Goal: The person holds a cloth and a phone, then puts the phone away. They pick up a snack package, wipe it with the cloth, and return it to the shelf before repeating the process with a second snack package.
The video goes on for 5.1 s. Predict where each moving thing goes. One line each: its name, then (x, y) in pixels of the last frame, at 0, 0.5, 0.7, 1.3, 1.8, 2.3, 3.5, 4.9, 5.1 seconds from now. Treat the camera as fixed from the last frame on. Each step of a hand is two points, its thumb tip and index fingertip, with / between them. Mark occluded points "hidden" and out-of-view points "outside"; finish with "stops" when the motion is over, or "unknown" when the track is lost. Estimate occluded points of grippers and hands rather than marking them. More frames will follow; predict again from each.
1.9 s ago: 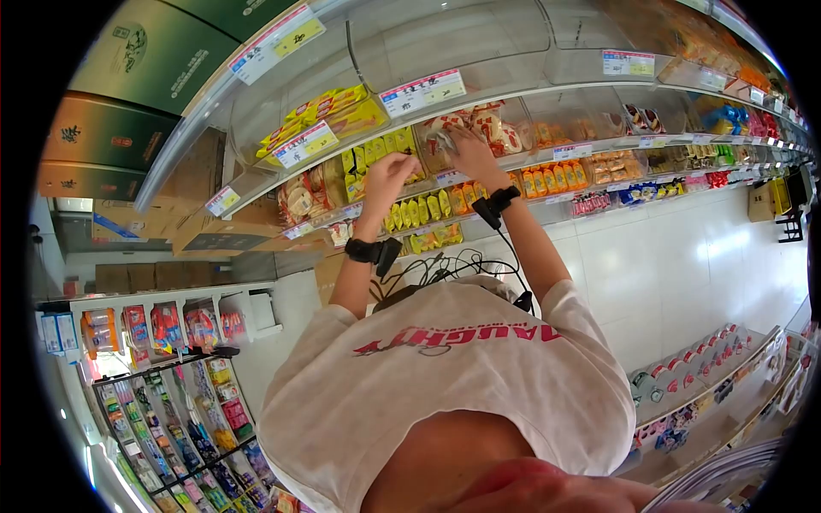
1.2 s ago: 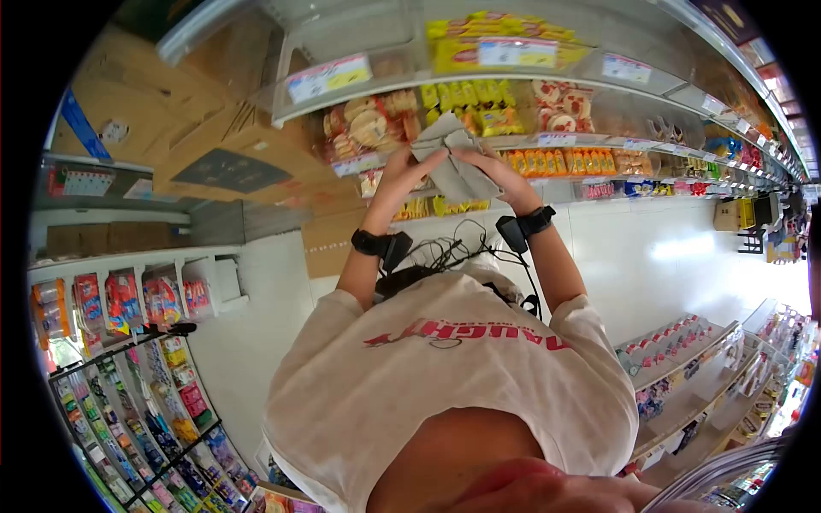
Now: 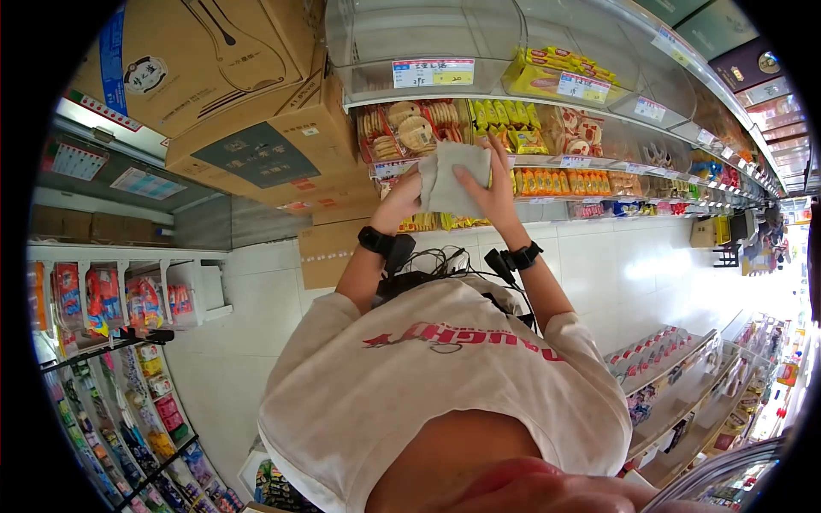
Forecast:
gray cloth: (454, 178) (454, 124) (409, 134) (485, 144) (531, 168) (577, 184) (589, 199) (574, 202) (573, 208)
round rice cracker pack with red print: (416, 133) (416, 133) (421, 135) (440, 143) (494, 162) hidden (556, 194) (535, 209) (537, 223)
left hand: (439, 163)/(450, 155) (383, 141)/(385, 138) (392, 136)/(397, 138) (418, 132)/(420, 135) (481, 145)/(476, 142) (563, 164)/(570, 173) (559, 195)/(543, 178) (550, 203)/(541, 183) (552, 210)/(546, 194)
right hand: (465, 164)/(470, 154) (446, 128)/(454, 107) (411, 155)/(411, 128) (493, 148)/(486, 144) (518, 163)/(513, 158) (568, 200)/(570, 180) (576, 208)/(572, 195) (571, 208)/(562, 186) (567, 209)/(563, 192)

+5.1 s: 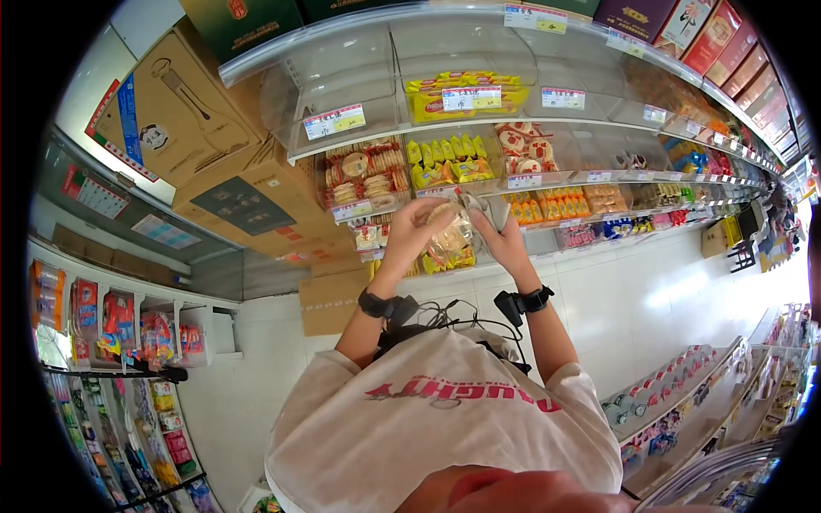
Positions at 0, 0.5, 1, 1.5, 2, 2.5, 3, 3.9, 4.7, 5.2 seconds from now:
gray cloth: (485, 213) (475, 223) (450, 227) (415, 246) (425, 237) (481, 237) (564, 246) (600, 264) (545, 196) (551, 216)
round rice cracker pack with red print: (449, 233) (443, 252) (394, 237) (385, 230) (400, 244) (426, 240) (525, 246) (582, 238) (524, 214) (523, 191)
left hand: (449, 215)/(448, 203) (453, 244)/(443, 231) (394, 245)/(392, 228) (373, 241)/(374, 226) (394, 253)/(392, 236) (423, 245)/(417, 227) (522, 245)/(521, 239) (581, 227)/(575, 225) (516, 194)/(531, 195) (513, 183)/(521, 181)
right hand: (475, 214)/(474, 201) (465, 229)/(464, 212) (454, 210)/(445, 207) (402, 237)/(403, 226) (425, 222)/(424, 215) (475, 226)/(477, 216) (564, 240)/(562, 231) (615, 252)/(596, 250) (541, 202)/(548, 184) (554, 210)/(546, 205)

